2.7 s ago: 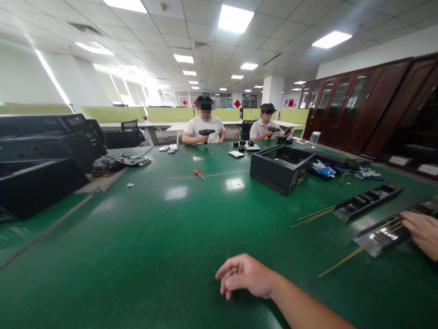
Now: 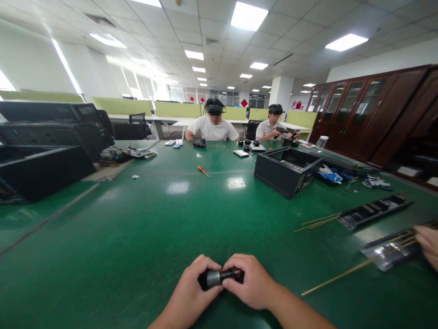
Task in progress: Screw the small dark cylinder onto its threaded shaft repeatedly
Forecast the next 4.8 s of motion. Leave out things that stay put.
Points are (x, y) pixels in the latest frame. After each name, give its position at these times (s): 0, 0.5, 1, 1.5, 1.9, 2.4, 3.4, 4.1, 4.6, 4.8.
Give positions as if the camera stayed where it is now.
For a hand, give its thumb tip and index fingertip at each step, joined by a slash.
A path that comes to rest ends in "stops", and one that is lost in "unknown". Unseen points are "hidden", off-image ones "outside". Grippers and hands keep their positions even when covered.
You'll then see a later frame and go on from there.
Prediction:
left hand: (221, 283)/(220, 276) (220, 283)/(220, 275) (221, 284)/(219, 275) (221, 282)/(221, 271) (220, 280)/(220, 269) (218, 279)/(219, 268) (217, 278)/(218, 266) (216, 276)/(217, 264) stops
right hand: (226, 285)/(222, 278) (224, 283)/(220, 280) (224, 283)/(221, 282) (225, 281)/(223, 281) (225, 279)/(223, 280) (225, 278)/(224, 278) (227, 275)/(225, 275) (229, 273)/(227, 273) stops

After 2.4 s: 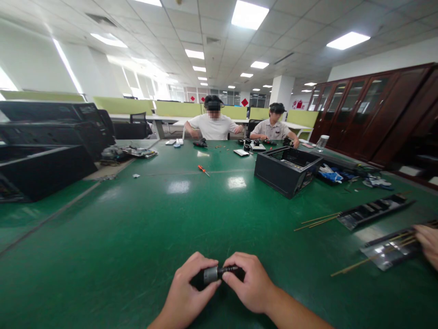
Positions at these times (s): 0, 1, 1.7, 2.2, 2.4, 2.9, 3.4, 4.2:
left hand: (218, 278)/(219, 267) (216, 277)/(217, 264) (216, 275)/(216, 262) (215, 274)/(215, 261) stops
right hand: (225, 276)/(223, 276) (226, 274)/(225, 273) (228, 272)/(226, 272) (229, 270)/(227, 269) (228, 270)/(227, 270) (231, 268)/(229, 269) (232, 267)/(230, 268) (234, 263)/(233, 264)

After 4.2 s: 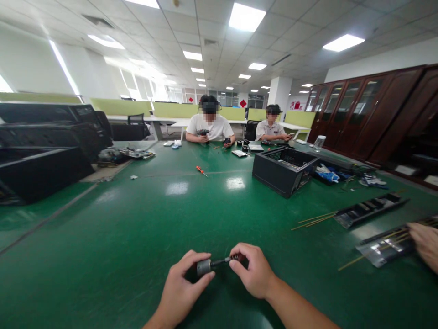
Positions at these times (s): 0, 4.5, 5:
right hand: (232, 262)/(231, 263) (227, 261)/(215, 270) (225, 264)/(214, 273)

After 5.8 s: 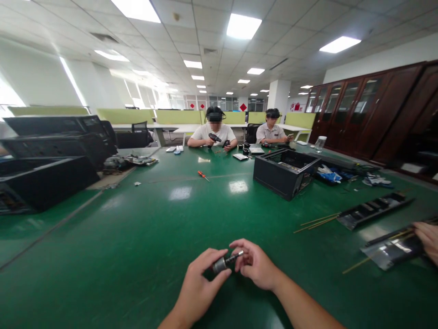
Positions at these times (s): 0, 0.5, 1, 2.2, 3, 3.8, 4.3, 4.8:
left hand: (228, 269)/(228, 253) (224, 272)/(221, 260) (224, 275)/(222, 262) (223, 274)/(222, 261) (222, 272)/(220, 258) (222, 270)/(219, 257) stops
right hand: (243, 272)/(231, 248) (233, 275)/(226, 260) (228, 268)/(226, 268) (229, 268)/(229, 269) (230, 266)/(229, 269) (230, 265)/(230, 269) stops

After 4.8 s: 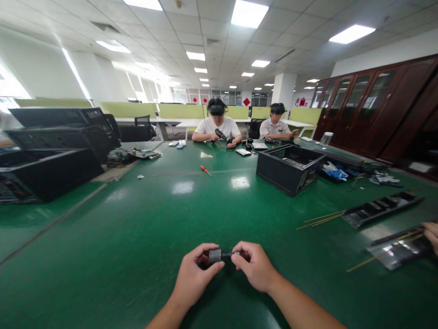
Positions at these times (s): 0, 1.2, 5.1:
right hand: (232, 257)/(232, 262) (233, 253)/(234, 259) (223, 296)/(214, 284)

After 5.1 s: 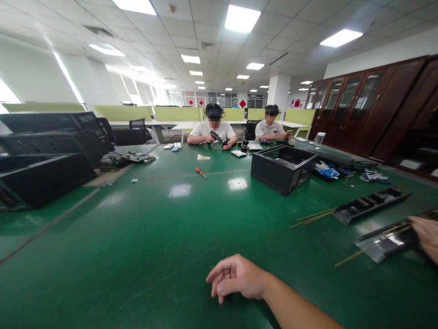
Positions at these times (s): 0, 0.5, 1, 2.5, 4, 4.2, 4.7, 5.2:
right hand: (215, 296)/(207, 285) (216, 301)/(207, 287) (221, 273)/(217, 256) (222, 273)/(218, 267) (222, 268)/(220, 267) stops

